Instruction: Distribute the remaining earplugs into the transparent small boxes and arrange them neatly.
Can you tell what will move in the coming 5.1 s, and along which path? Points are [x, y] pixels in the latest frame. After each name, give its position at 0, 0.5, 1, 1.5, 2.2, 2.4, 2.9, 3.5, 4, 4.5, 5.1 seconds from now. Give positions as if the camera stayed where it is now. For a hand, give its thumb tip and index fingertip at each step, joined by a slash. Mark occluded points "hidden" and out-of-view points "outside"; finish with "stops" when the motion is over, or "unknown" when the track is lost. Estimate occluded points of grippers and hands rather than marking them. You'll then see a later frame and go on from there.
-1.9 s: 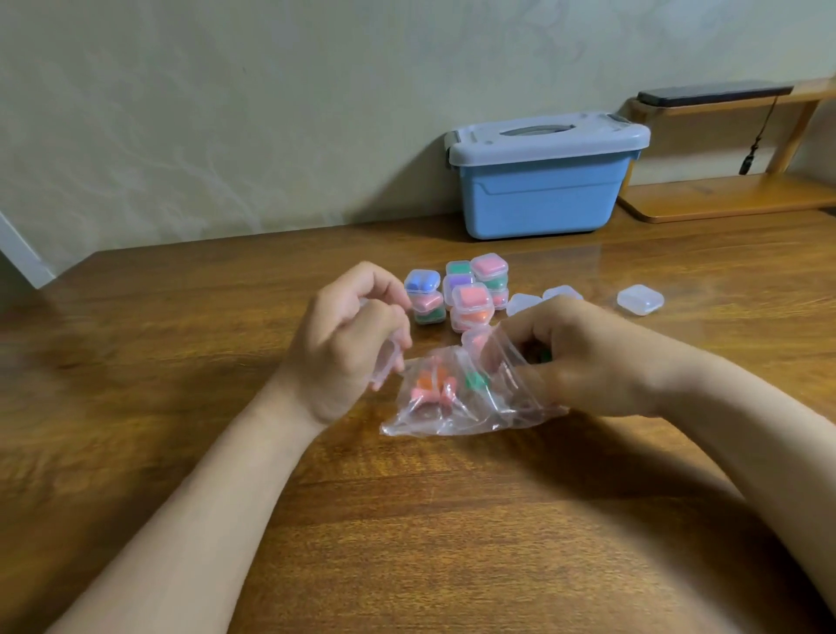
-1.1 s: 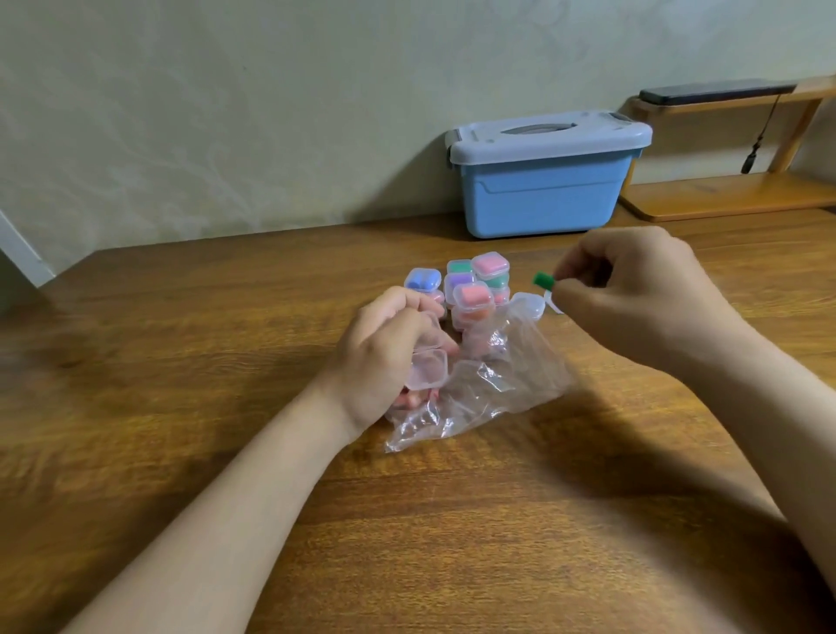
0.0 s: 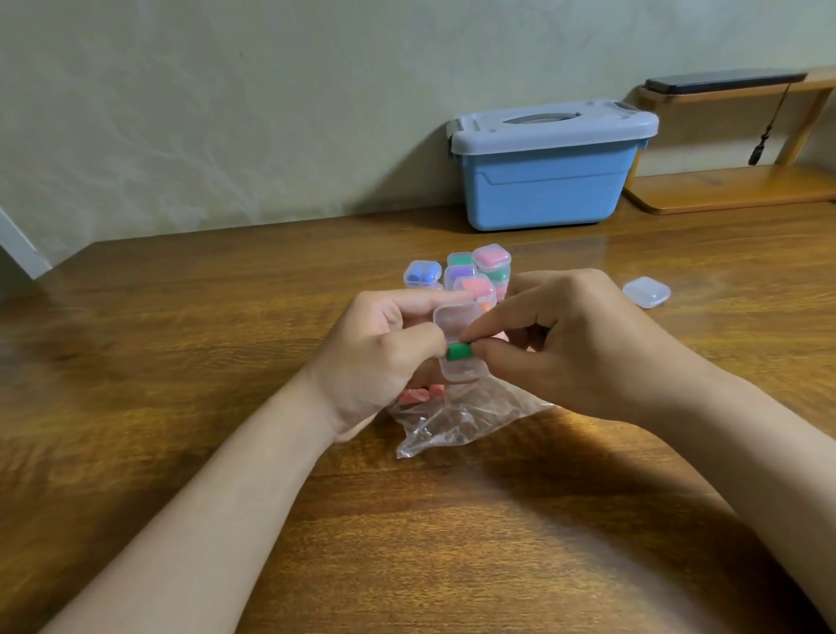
small clear hinged box: [461, 345] [456, 339] [453, 322] [464, 315] [462, 311] [466, 315] [464, 317] [566, 251] [517, 302] [507, 314] [507, 314]
green foam earplug: [458, 352] [463, 346] [455, 325] [462, 326] [465, 315] [465, 320] [462, 320] [562, 253] [514, 304] [506, 313] [506, 313]
green foam earplug: hidden [541, 280] [501, 287] [466, 322] [467, 310] [467, 314] [466, 315] [567, 250] [517, 300] [509, 309] [509, 309]
left hand: [448, 339]/[482, 304] [449, 343]/[476, 307] [443, 338]/[475, 303] [455, 342]/[490, 297] [475, 343]/[487, 300] [473, 331]/[478, 294] [473, 330]/[480, 290] [447, 341]/[463, 313] [457, 351]/[465, 328] [457, 352]/[466, 329] [435, 334]/[459, 323]
right hand: [477, 343]/[453, 338] [547, 306]/[509, 289] [514, 305]/[483, 266] [479, 329]/[466, 319] [487, 318]/[478, 265] [487, 318]/[464, 291] [489, 317]/[468, 298] [579, 263]/[579, 241] [533, 311]/[524, 294] stops

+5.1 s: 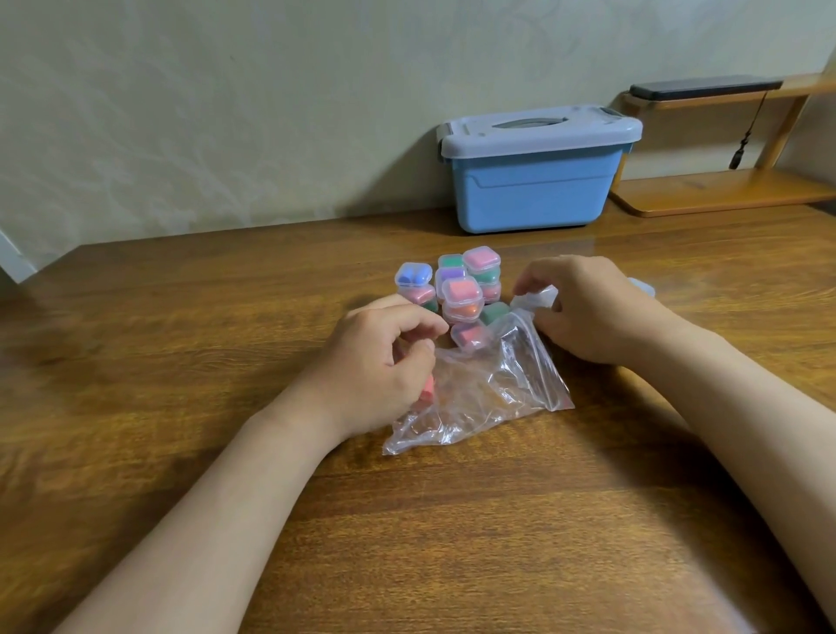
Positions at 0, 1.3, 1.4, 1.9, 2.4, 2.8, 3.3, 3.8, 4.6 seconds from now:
clear plastic zip bag: [482, 388] [482, 388] [482, 388] [482, 388] [482, 388] [482, 388] [451, 395] [438, 412] [432, 403]
small clear hinged box: [533, 299] [499, 298] [491, 304] [473, 295] [460, 303] [382, 304] [371, 334] [378, 326] [374, 294]
pink foam earplug: hidden hidden hidden hidden hidden [390, 398] [390, 398] [377, 418] [382, 435]
left hand: [426, 335]/[450, 324] [457, 313]/[447, 247] [478, 323]/[467, 248] [468, 314]/[461, 275] [417, 266]/[437, 268] [357, 274]/[389, 275] [367, 328]/[390, 331] [380, 326]/[397, 338] [383, 289]/[401, 287]
right hand: [526, 310]/[512, 290] [519, 274]/[495, 281] [507, 274]/[488, 285] [485, 317]/[456, 284] [488, 343]/[450, 293] [538, 288]/[536, 277] [513, 366]/[520, 349] [464, 402]/[450, 398] [442, 406]/[437, 401]

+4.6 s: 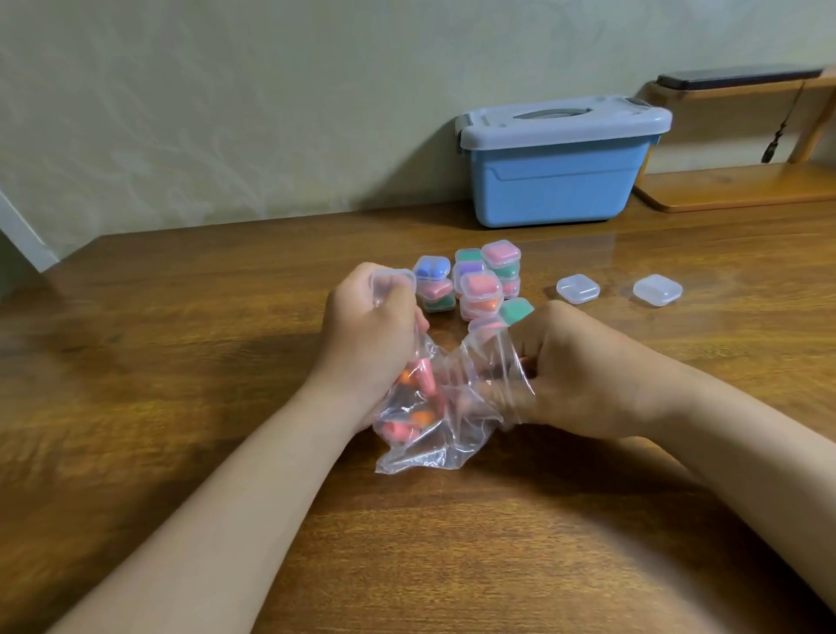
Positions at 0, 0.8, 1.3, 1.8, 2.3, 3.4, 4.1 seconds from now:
clear plastic zip bag: [455, 399] [457, 366] [459, 371] [457, 371] [448, 422] [468, 399] [480, 413]
small clear hinged box: [393, 286] [399, 278] [413, 285] [402, 280] [418, 291] [412, 295] [414, 266]
pink foam earplug: hidden [441, 352] [467, 350] [493, 347] [475, 404] [513, 358] [531, 350]
orange foam earplug: hidden hidden hidden hidden [432, 440] [427, 436] [448, 444]
orange foam earplug: hidden hidden hidden hidden [439, 403] [429, 418] [443, 419]
pink foam earplug: [398, 430] [430, 421] [433, 425] [417, 420] [407, 431] [403, 431] [422, 430]
left hand: [402, 282]/[420, 280] [406, 272]/[421, 273] [418, 282]/[429, 282] [401, 276]/[412, 274] [414, 285]/[425, 287] [402, 290]/[415, 287] [424, 257]/[440, 246]
right hand: [462, 402]/[456, 397] [466, 352]/[451, 366] [458, 361]/[453, 360] [482, 353]/[475, 357] [473, 411]/[469, 410] [519, 360]/[514, 362] [542, 348]/[526, 360]

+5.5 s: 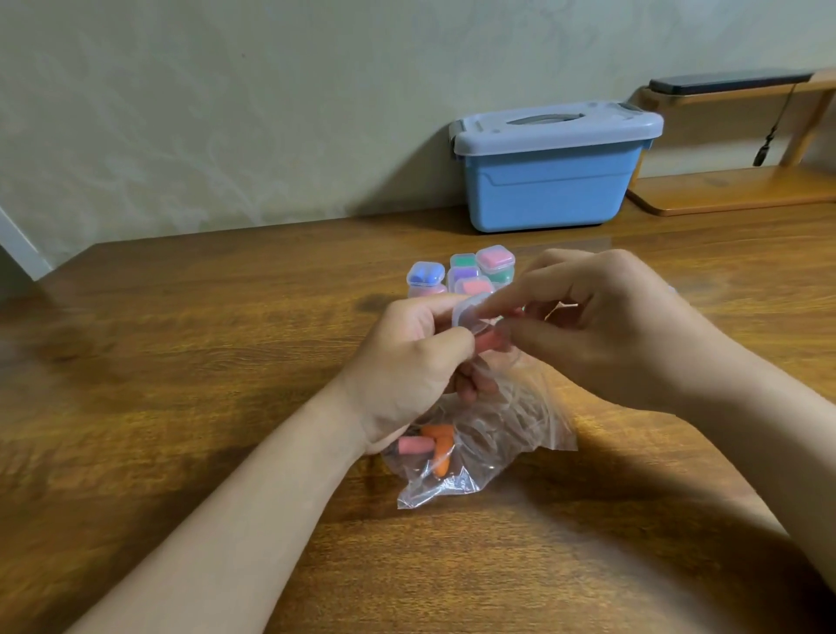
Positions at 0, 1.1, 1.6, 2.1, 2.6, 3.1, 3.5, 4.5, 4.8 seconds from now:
small clear hinged box: [478, 327] [478, 321] [486, 333] [477, 330] [481, 329] [483, 330] [545, 265] [511, 300] [511, 300]
pink foam earplug: [487, 341] [486, 338] [487, 337] [477, 334] [481, 333] [483, 333] [545, 268] [511, 303] [511, 303]
pink foam earplug: hidden [481, 329] [486, 329] [476, 327] [479, 327] [482, 327] [545, 264] [511, 296] [511, 296]
left hand: [476, 345]/[506, 344] [468, 284]/[502, 316] [494, 332]/[492, 299] [470, 316]/[502, 312] [479, 312]/[500, 304] [483, 317]/[499, 309] [440, 292]/[472, 295] [452, 310]/[471, 304] [453, 315]/[472, 307]
right hand: [494, 332]/[466, 314] [508, 319]/[476, 313] [530, 300]/[496, 294] [484, 346]/[470, 318] [486, 344]/[472, 320] [488, 340]/[475, 318] [540, 272]/[546, 252] [621, 274]/[600, 239] [574, 297]/[561, 256]

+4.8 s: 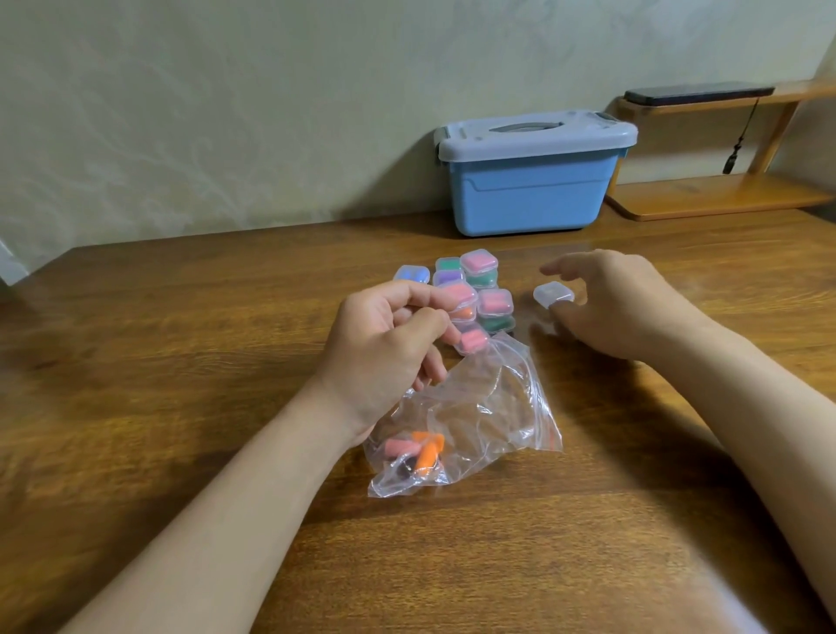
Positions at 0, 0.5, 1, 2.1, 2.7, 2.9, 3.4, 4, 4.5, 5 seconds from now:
clear plastic zip bag: [468, 417] [468, 417] [468, 417] [468, 417] [468, 417] [468, 417] [459, 419] [436, 428] [418, 456] [402, 465]
small clear hinged box: [554, 295] [552, 303] [502, 285] [473, 291] [470, 300] [419, 306] [416, 341] [413, 337] stops
orange foam earplug: [427, 457] [427, 457] [427, 457] [427, 457] [427, 457] [427, 457] [427, 457] [404, 468] [399, 473] [387, 484]
orange foam earplug: [427, 438] [427, 438] [427, 438] [427, 438] [427, 438] [427, 438] [427, 438] [417, 451] [404, 450] hidden
pink foam earplug: [401, 447] [401, 447] [401, 447] [401, 447] [401, 447] [401, 447] [401, 447] [391, 452] [383, 452] [376, 453]
left hand: [438, 317]/[456, 309] [440, 320]/[457, 310] [472, 318]/[466, 256] [475, 313]/[462, 274] [442, 294]/[454, 275] [396, 270]/[414, 250] [406, 306]/[436, 303] [406, 305]/[431, 301] [403, 308]/[431, 305] [401, 314]/[426, 302]
right hand: [555, 299]/[542, 259] [540, 305]/[539, 286] [522, 260]/[509, 268] [483, 299]/[465, 270] [486, 322]/[449, 278] [504, 311]/[468, 272] [504, 367]/[515, 364] [451, 380]/[500, 421] [427, 452]/[447, 459] [425, 441]/[466, 453]

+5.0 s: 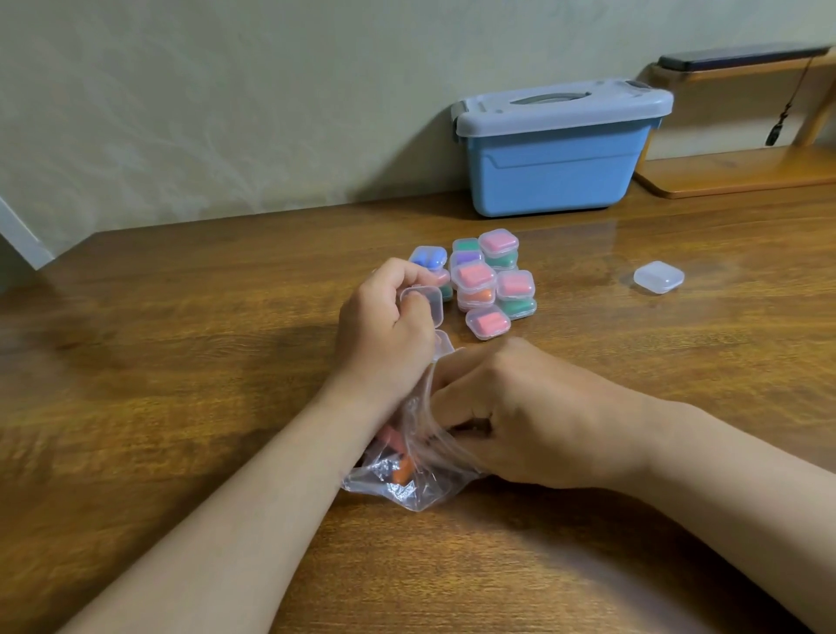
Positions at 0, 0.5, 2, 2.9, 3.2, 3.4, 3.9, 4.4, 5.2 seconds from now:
clear plastic zip bag: [418, 451] [412, 458] [487, 431] stops
small clear hinged box: [426, 320] [424, 320] [483, 300] [482, 307] [480, 306] [478, 306] [477, 304] [479, 300] [500, 302]
orange foam earplug: [402, 471] [405, 467] [492, 301] [485, 316] [477, 317] [477, 316] [484, 332] [486, 318] [497, 306]
orange foam earplug: hidden hidden hidden [518, 304] [491, 309] [489, 307] [482, 316] [483, 309] [500, 300]
pink foam earplug: [391, 438] hidden [442, 438] stops
left hand: [417, 296]/[443, 284] [411, 301]/[436, 288] [461, 304]/[492, 243] [488, 317]/[487, 285] [484, 316]/[480, 286] [483, 307]/[481, 284] [483, 313]/[489, 287] [466, 309]/[486, 284] [488, 331]/[511, 287]
right hand: [442, 426]/[485, 439] [434, 442]/[448, 445] [509, 302]/[501, 295] [504, 312]/[487, 297] [512, 306]/[491, 294] [511, 302]/[489, 291] [506, 323]/[470, 299] [503, 322]/[484, 242] [494, 317]/[494, 294]

